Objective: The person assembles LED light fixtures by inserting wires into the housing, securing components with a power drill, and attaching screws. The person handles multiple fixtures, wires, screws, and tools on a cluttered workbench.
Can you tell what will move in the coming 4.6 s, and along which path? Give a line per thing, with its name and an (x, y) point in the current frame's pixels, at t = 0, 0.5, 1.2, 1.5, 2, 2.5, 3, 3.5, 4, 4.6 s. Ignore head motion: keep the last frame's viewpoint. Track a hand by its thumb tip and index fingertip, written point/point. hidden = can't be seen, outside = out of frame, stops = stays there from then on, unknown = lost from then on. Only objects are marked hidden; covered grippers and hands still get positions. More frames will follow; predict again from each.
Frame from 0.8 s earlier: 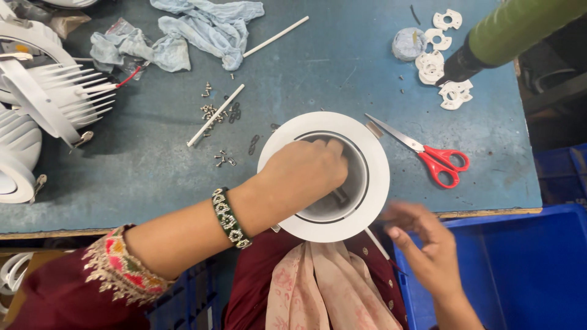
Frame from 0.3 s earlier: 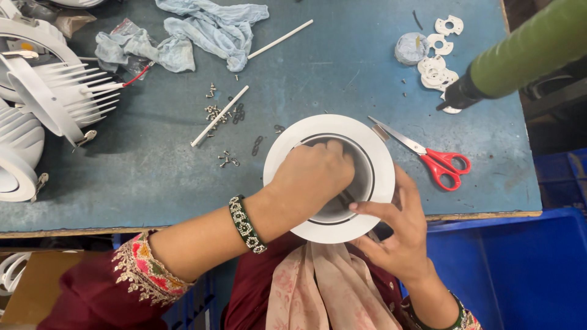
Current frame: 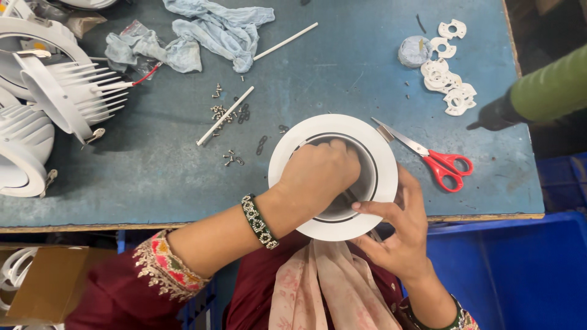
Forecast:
left hand: (335, 169)/(335, 162) (323, 193)/(329, 182) (319, 199)/(315, 193) (313, 200)/(311, 194) (319, 198)/(319, 193) (326, 206)/(324, 201) (329, 192)/(328, 187) (334, 205)/(331, 198) (333, 193)/(335, 189) (345, 186)/(342, 181)

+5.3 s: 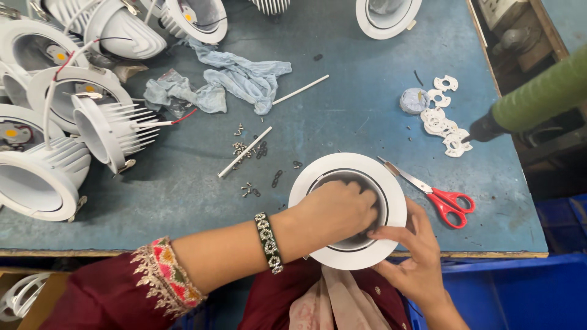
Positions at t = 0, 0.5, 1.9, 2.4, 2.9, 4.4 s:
left hand: (352, 219)/(355, 212) (352, 217)/(356, 209) (249, 182)/(250, 169) (258, 184)/(258, 181) (256, 182)/(256, 177) (259, 222)/(257, 211)
right hand: (366, 256)/(373, 232) (365, 255)/(374, 231) (381, 258)/(432, 210) outside/(386, 302) (263, 243)/(260, 212) (285, 204)/(280, 201)

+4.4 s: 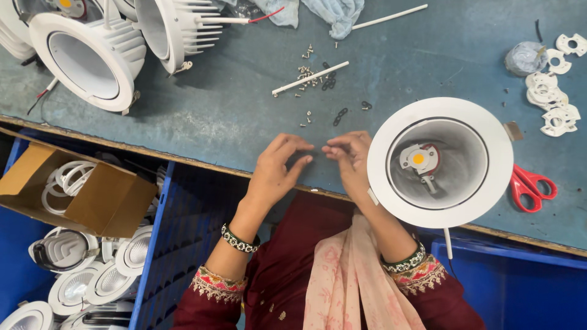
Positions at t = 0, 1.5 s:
left hand: (309, 158)/(311, 146) (332, 211)/(333, 205)
right hand: (335, 147)/(330, 142) (346, 214)/(345, 203)

